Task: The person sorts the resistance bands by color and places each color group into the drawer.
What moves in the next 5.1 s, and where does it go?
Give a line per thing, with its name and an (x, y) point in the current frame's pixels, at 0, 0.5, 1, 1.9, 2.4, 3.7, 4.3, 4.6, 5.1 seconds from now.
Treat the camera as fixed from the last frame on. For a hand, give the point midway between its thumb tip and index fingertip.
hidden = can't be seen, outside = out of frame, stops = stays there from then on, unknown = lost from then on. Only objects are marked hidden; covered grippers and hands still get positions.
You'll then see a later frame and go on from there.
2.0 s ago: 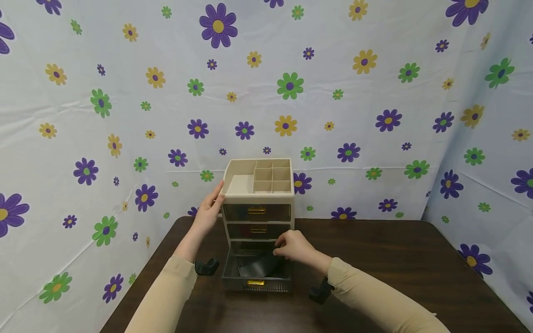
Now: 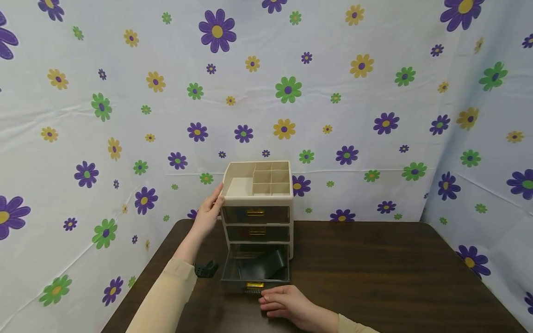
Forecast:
smoky translucent drawer with gold handle: (257, 276) (257, 276) (257, 274) (256, 273) (257, 271) (259, 258) (259, 254) stops
right hand: (262, 300) (257, 294) (257, 290) (257, 288) (258, 284) (261, 265) (260, 257) (261, 254) (261, 252)

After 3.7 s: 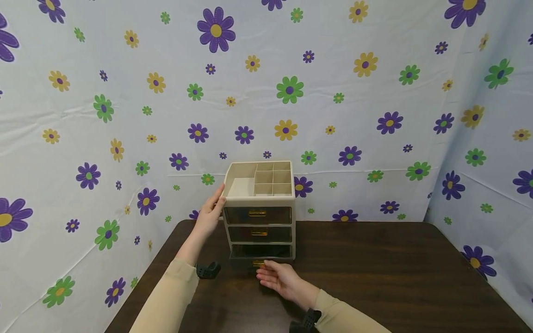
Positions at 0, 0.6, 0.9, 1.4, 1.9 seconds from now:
right hand: (262, 266) (262, 258) (263, 255) stops

